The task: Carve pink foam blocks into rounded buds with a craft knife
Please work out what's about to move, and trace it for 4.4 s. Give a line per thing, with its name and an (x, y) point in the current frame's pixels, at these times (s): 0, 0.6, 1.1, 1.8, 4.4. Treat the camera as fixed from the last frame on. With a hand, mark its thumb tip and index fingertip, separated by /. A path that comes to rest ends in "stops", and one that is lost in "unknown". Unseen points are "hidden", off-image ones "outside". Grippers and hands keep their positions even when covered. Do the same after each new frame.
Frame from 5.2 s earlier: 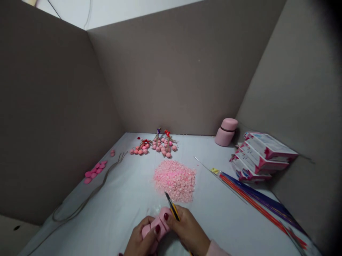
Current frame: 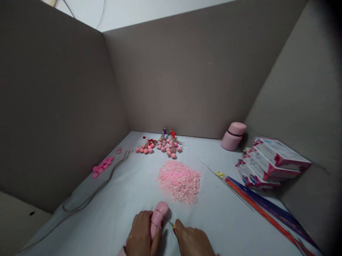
yellow and black craft knife: (174, 227) (175, 229) (174, 229) (173, 227) (169, 221)
right hand: (180, 229)/(177, 233) (180, 230)/(178, 235) (181, 232)/(178, 236) (184, 237)/(177, 235) (178, 230)/(171, 226)

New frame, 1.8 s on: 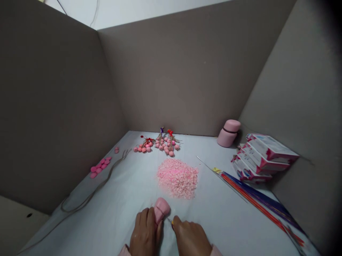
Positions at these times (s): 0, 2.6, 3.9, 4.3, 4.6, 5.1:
yellow and black craft knife: (172, 223) (168, 217) (169, 218) (167, 215) (169, 219) (166, 216)
right hand: (183, 231)/(176, 230) (178, 224)/(171, 221) (176, 221)/(170, 221) (176, 222)/(168, 217) (176, 222)/(171, 223) (177, 222)/(169, 220)

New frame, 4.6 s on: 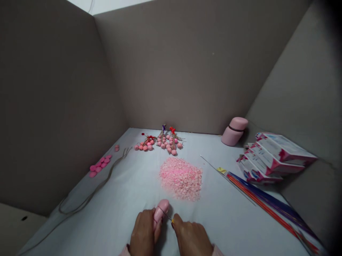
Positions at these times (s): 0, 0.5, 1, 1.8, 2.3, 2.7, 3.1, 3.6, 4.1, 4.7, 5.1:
pink foam block: (160, 213) (157, 211) (155, 211) (153, 211) (154, 210) (154, 211) (154, 210) (154, 210) (154, 210) (155, 211) (157, 211)
yellow and black craft knife: (172, 221) (169, 218) (168, 217) (170, 221) (169, 218) (168, 216) (168, 217) (169, 219) (172, 216) (168, 216) (165, 212)
left hand: (160, 217)/(158, 215) (159, 215)/(159, 213) (157, 214)/(156, 215) (154, 213)/(154, 214) (155, 213)/(154, 213) (156, 215)/(155, 214) (155, 214)/(155, 214) (154, 214)/(154, 214) (154, 214)/(153, 212) (157, 215)/(156, 213) (160, 216)/(156, 218)
right hand: (180, 224)/(175, 226) (181, 225)/(172, 222) (177, 221)/(171, 220) (183, 232)/(175, 226) (180, 226)/(173, 224) (179, 224)/(171, 221) (180, 226)/(171, 222) (180, 227)/(173, 224) (179, 225)/(173, 220) (177, 223)/(169, 221) (178, 225)/(165, 212)

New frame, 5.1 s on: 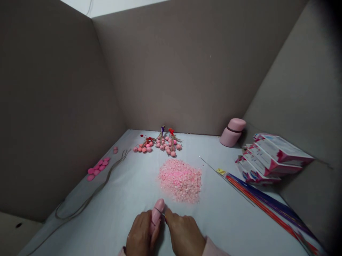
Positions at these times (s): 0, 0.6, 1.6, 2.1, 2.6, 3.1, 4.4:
yellow and black craft knife: (165, 215) (166, 219) (166, 219) (167, 221) (170, 226) (168, 222) (167, 220)
right hand: (178, 228)/(165, 215) (179, 229)/(168, 222) (176, 225)/(168, 220) (177, 232)/(168, 221) (181, 235)/(173, 229) (179, 232)/(172, 228) (179, 234)/(171, 226)

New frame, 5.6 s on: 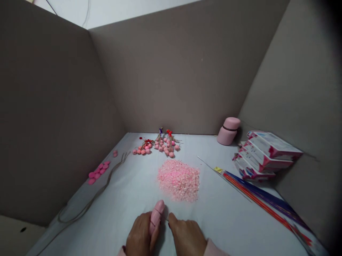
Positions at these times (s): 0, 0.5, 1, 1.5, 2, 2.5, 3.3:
yellow and black craft knife: (168, 221) (171, 223) (170, 222) (171, 223) (172, 227) (171, 223) (168, 223)
right hand: (180, 237)/(171, 226) (184, 234)/(174, 228) (179, 230)/(173, 227) (183, 239)/(173, 227) (184, 237)/(175, 230) (180, 230)/(173, 228) (178, 238)/(170, 226)

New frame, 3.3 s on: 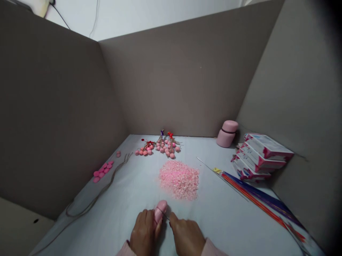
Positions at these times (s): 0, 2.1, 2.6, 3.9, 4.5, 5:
yellow and black craft knife: (169, 219) (177, 225) (173, 226) (176, 229) (170, 225) (171, 228)
right hand: (178, 233)/(170, 222) (186, 230)/(180, 231) (183, 232)/(176, 231) (185, 235)/(179, 235) (180, 232)/(172, 228) (183, 240)/(174, 233)

